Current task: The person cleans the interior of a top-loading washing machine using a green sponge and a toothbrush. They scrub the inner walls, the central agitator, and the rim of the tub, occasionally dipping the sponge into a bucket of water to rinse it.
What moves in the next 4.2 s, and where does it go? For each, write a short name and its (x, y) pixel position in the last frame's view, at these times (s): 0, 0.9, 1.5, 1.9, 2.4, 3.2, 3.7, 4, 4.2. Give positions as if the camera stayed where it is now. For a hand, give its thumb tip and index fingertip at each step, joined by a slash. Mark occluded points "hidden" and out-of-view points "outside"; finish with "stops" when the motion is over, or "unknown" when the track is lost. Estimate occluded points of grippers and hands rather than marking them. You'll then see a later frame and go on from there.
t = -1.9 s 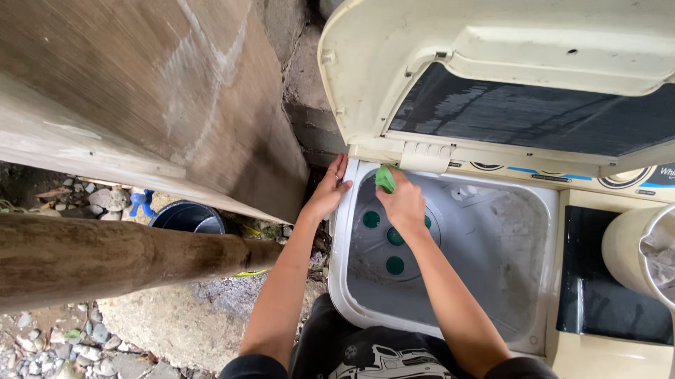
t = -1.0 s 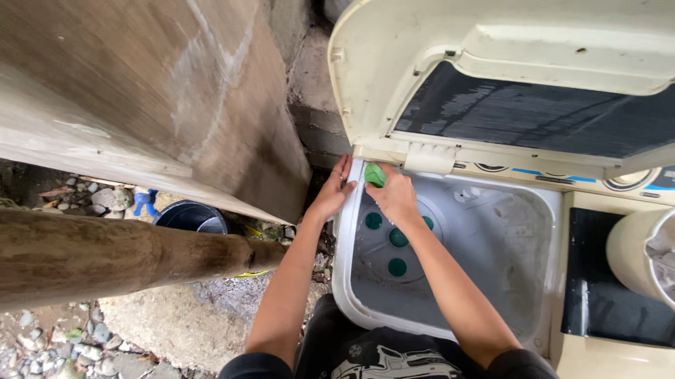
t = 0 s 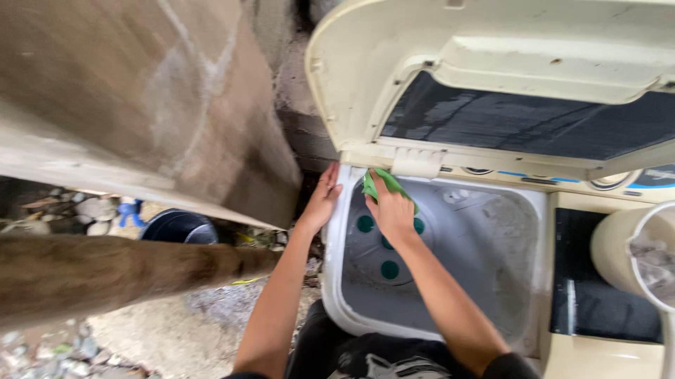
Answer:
green scrub brush: (384, 186) (365, 180) (373, 186) (349, 180) (349, 178) (360, 181) (371, 185) (375, 185) (389, 186)
left hand: (341, 186)/(334, 162) (340, 186)/(334, 164) (341, 189)/(335, 168) (343, 192)/(336, 169) (333, 186)/(334, 172) stops
right hand: (366, 196)/(371, 166) (356, 194)/(362, 166) (365, 200)/(371, 174) (342, 193)/(349, 164) (343, 194)/(347, 165) (351, 194)/(355, 168) (359, 196)/(366, 170) (354, 196)/(353, 168) (367, 198)/(367, 169)

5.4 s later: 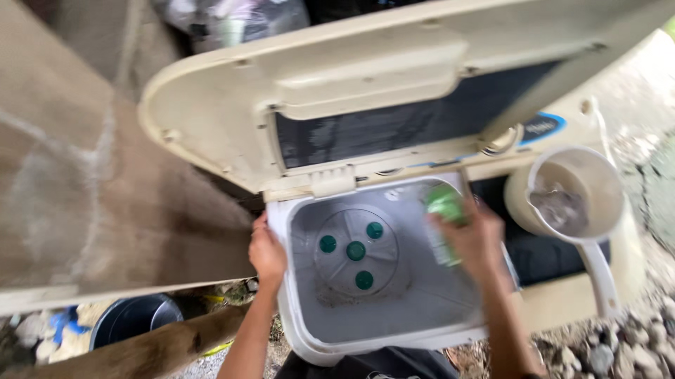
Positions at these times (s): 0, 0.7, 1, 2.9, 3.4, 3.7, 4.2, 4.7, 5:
green scrub brush: (446, 219) (531, 185) (588, 190) (384, 259) (385, 257) (392, 253) (376, 242) (385, 238) (381, 246)
left hand: (268, 230)/(266, 215) (309, 221)/(304, 202) (307, 240)/(293, 206) unknown
right hand: (433, 218)/(448, 200) (528, 175)/(536, 169) (589, 182)/(593, 186) (387, 260)/(381, 254) (388, 261)/(385, 260) (392, 261)/(393, 260) (374, 240)/(373, 230) (393, 247)/(381, 232) (386, 256)/(380, 239)

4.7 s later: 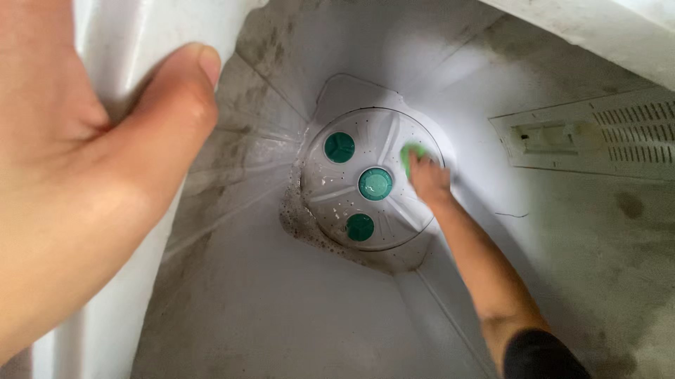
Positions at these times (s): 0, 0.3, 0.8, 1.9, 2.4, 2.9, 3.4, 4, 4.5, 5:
green scrub brush: (412, 160) (398, 166) (396, 174) (372, 169) (371, 176) (369, 199) (387, 181) hidden hidden hidden
left hand: (195, 66)/outside (192, 80)/outside (183, 83)/outside (193, 74)/(165, 124) (199, 75)/(135, 159) (202, 55)/(125, 99) unknown
right hand: (412, 181)/(414, 148) (394, 185)/(405, 155) (398, 195)/(397, 166) (368, 190)/(380, 168) (375, 197)/(376, 170) (371, 222)/(370, 185) (400, 182)/(374, 174) unknown

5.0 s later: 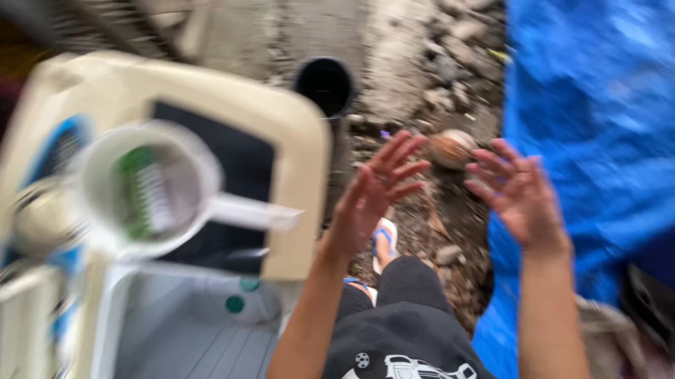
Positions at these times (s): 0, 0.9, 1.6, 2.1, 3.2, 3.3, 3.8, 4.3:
pink and white toothbrush: hidden (342, 179) (389, 168) (389, 191) (86, 214) (56, 223) outside outside
left hand: (362, 168)/(404, 133) (327, 157)/(334, 154) (350, 153)/(359, 145) (331, 223)/(353, 189) outside outside outside outside
right hand: (538, 158)/(496, 145) (342, 183)/(344, 179) (387, 175)/(381, 171) (392, 206)/(380, 197) (96, 209)/(87, 207) (69, 220)/(65, 219) outside outside

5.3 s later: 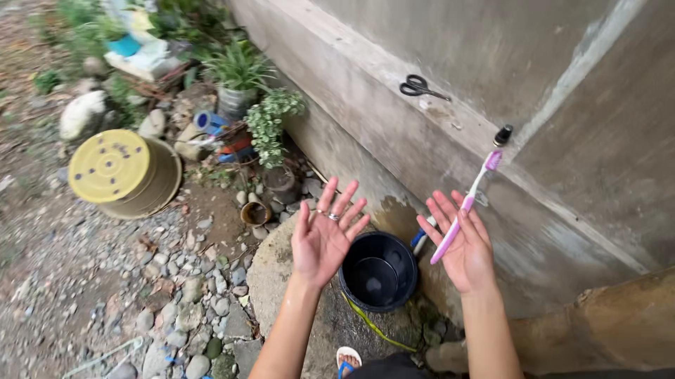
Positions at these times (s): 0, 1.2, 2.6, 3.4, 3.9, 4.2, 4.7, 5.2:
pink and white toothbrush: (465, 207) outside outside outside outside outside outside outside
left hand: (303, 199)/(336, 176) (567, 365)/outside outside outside outside outside outside outside
right hand: (464, 212)/(453, 194) outside outside outside outside outside outside outside

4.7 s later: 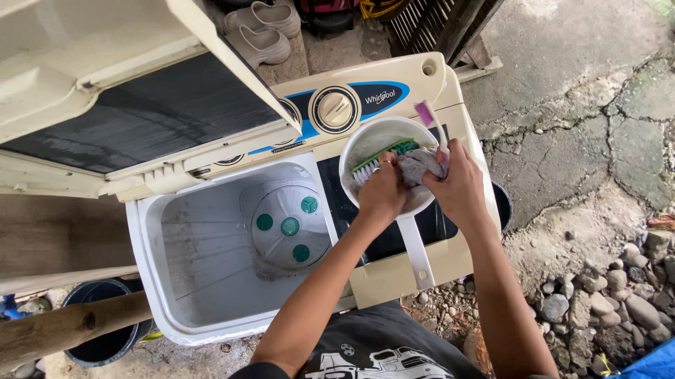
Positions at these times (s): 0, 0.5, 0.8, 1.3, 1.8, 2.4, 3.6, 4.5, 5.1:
pink and white toothbrush: (443, 144) (363, 178) (278, 208) (220, 233) (217, 239) (251, 187) (240, 191) (227, 208) (265, 190)
white ridged soap bar: hidden (321, 196) (257, 213) (221, 228) (240, 243) (217, 244) (177, 273) stops
gray wet cloth: (420, 166) (418, 186) stops
left hand: (400, 185)/(390, 159) (307, 193)/(321, 176) (221, 198)/(246, 178) (185, 215)/(209, 195) (205, 233)/(230, 217) (185, 229)/(218, 215) (141, 253)/(181, 232) (135, 256)/(178, 230) (136, 257)/(178, 232)
right hand: (429, 172)/(445, 157) (368, 190)/(370, 177) (297, 223)/(277, 196) (236, 249)/(214, 219) (230, 255)/(208, 224) (251, 190)/(264, 188) (235, 195)/(255, 196) (218, 208)/(232, 216) (255, 193)/(271, 195)

